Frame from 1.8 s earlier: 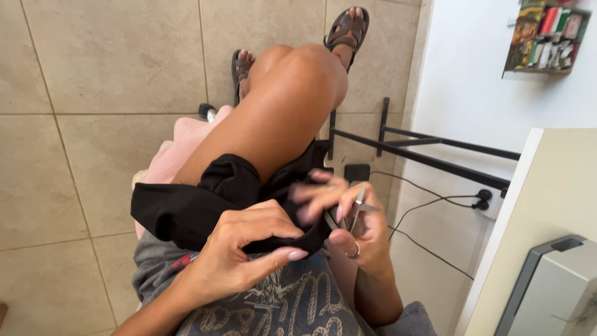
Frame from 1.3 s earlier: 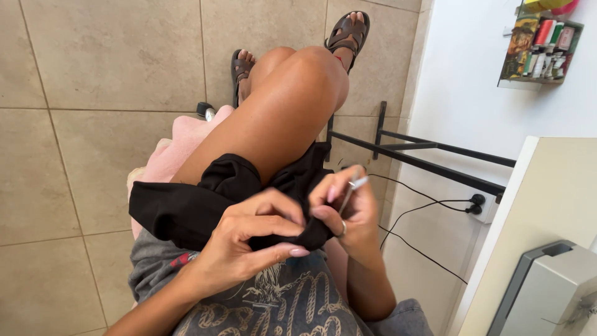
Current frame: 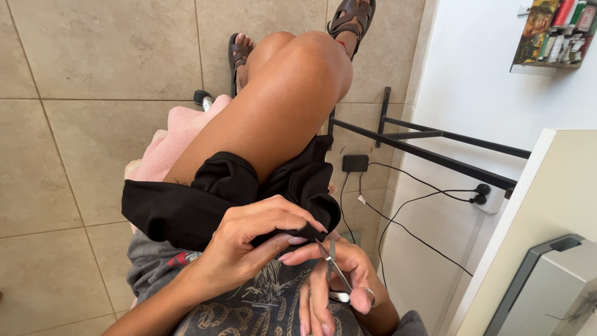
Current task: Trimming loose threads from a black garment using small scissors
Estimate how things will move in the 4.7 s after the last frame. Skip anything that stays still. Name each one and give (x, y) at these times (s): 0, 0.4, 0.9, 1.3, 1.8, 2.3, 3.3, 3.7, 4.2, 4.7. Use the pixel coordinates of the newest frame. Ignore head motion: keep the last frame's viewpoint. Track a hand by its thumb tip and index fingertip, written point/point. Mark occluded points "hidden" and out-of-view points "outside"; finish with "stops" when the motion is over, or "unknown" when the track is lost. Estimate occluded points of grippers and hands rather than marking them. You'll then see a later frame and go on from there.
small metal scissors: (337, 269) (339, 269) (333, 269) (337, 266) (337, 264) (344, 270) (340, 267) (336, 266) (367, 257) (338, 273)
right hand: (365, 305)/(287, 263) (368, 300)/(288, 257) (358, 304)/(289, 258) (361, 298)/(293, 268) (363, 298)/(299, 270) (369, 300)/(306, 278) (368, 291)/(298, 266) (357, 296)/(297, 264) (387, 288)/(347, 253) (354, 307)/(299, 279)

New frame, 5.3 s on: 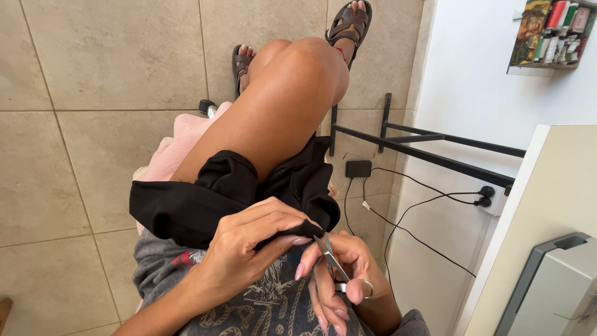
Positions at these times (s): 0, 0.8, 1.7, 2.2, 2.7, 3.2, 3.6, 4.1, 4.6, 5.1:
black garment: (236, 197) (237, 197) (237, 198) (238, 197) (241, 194) (247, 195) (245, 195) (255, 197) (260, 218) (267, 209)
small metal scissors: (337, 264) (337, 266) (341, 263) (377, 251) (356, 237) (347, 224) (352, 217) (363, 230) (374, 245) (389, 237)
left hand: (304, 237)/(309, 229) (308, 241)/(311, 234) (310, 241)/(312, 234) (309, 240)/(309, 232) (305, 236)/(305, 224) (300, 229)/(297, 220) (301, 233)/(302, 223) (302, 234)/(301, 220) (291, 278)/(294, 267) (271, 247)/(289, 245)
right hand: (355, 294)/(299, 273) (356, 302)/(301, 281) (366, 299)/(309, 280) (391, 291)/(356, 268) (316, 238)/(302, 226) (304, 210)/(323, 212) (316, 228)/(317, 226) (349, 209)/(328, 198) (335, 256)/(328, 224) (347, 230)/(353, 216)

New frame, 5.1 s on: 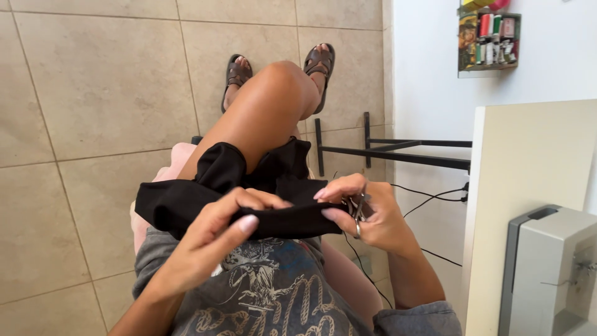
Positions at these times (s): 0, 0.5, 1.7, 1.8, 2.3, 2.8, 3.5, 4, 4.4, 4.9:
black garment: (248, 194) (251, 188) (268, 196) stops
small metal scissors: (359, 210) (358, 188) (394, 191) (394, 191) (395, 188) (399, 187) (398, 190) (399, 188) (395, 192) (397, 198)
left hand: (251, 218)/(268, 219) (198, 181)/(208, 194) (184, 197)/(193, 200) (182, 196)/(191, 199) (186, 203)/(195, 204) (190, 209)/(198, 207) (191, 211)/(198, 214) (192, 204)/(204, 199) (180, 197)/(190, 202) (179, 196)/(189, 199)
right hand: (323, 211)/(326, 196) (346, 181)/(336, 169) (361, 182)/(366, 171) (360, 183)/(366, 171) (361, 181)/(367, 170) (363, 181)/(372, 169) (363, 184)/(369, 172) (363, 183)/(367, 172) (358, 190)/(359, 178) (358, 197)/(359, 184)

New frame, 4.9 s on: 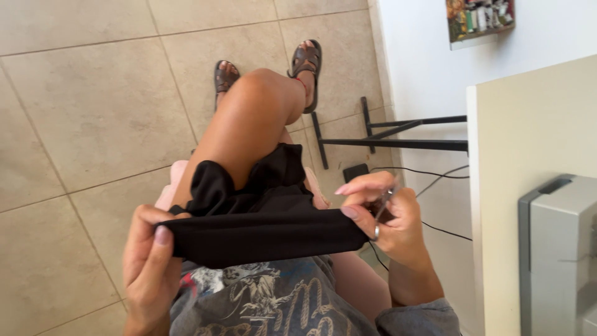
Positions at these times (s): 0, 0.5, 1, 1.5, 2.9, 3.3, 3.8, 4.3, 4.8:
black garment: (254, 220) (213, 211) (249, 241) (237, 274) (221, 151) (217, 149) (214, 148) (214, 148) (220, 154)
small metal scissors: (384, 203) (318, 213) (482, 184) (545, 193) (267, 165) (261, 165) (260, 165) (258, 161) (263, 166)
left hand: (163, 232)/(174, 232) (278, 248)/(284, 233) (183, 290)/(175, 302) (176, 171)/(184, 147) (239, 129)/(243, 135) (232, 121)/(241, 137) (229, 120)/(239, 136) (231, 119)/(239, 135) (242, 127)/(246, 133)
right hand: (344, 207)/(345, 193) (285, 246)/(276, 200) (461, 183)/(464, 175) (536, 196)/(539, 198) (264, 187)/(254, 166) (251, 186)/(247, 167) (248, 185)/(245, 167) (246, 178)/(244, 163) (249, 185)/(251, 165)

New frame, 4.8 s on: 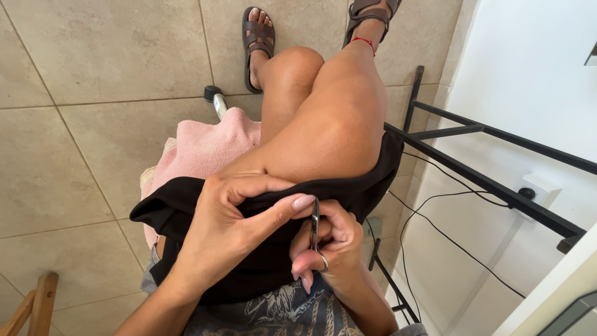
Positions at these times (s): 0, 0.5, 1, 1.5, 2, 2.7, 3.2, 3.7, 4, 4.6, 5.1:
black garment: (270, 235) (250, 297) outside outside outside outside outside outside outside outside outside
small metal scissors: (315, 231) outside outside outside outside outside outside outside outside outside outside
left hand: (307, 197)/(311, 205) (314, 330)/(316, 328) outside outside outside outside outside outside outside outside outside
right hand: (295, 266)/(297, 216) outside outside outside outside outside outside outside outside outside outside

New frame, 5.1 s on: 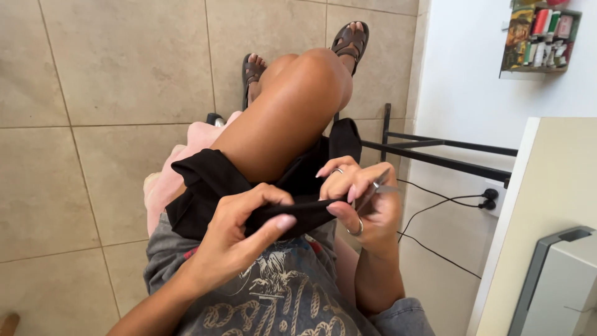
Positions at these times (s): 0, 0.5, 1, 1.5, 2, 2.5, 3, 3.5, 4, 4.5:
black garment: (266, 189) (264, 189) (267, 189) (268, 189) (270, 190) (268, 191) (268, 192) (266, 191) (269, 195) (248, 212)
small metal scissors: (368, 198) (354, 254) (328, 261) (327, 259) (326, 261) (326, 254) (338, 247) (385, 241) (343, 270) (343, 216)
left hand: (291, 216)/(292, 212) (300, 227)/(310, 225) (302, 226)/(307, 240) (301, 228)/(311, 238) (302, 229)/(306, 246) (306, 231)/(309, 240) (312, 230)/(314, 239) (298, 225)/(304, 227) (303, 230)/(308, 234) (274, 243)/(273, 229)
right hand: (331, 204)/(360, 194) (365, 326)/(326, 241) (342, 311)/(298, 250) (340, 302)/(299, 249) (335, 304)/(296, 254) (322, 298)/(297, 258) (341, 289)/(313, 251) (393, 275)/(364, 250) (337, 309)/(310, 256) (304, 235)/(306, 214)

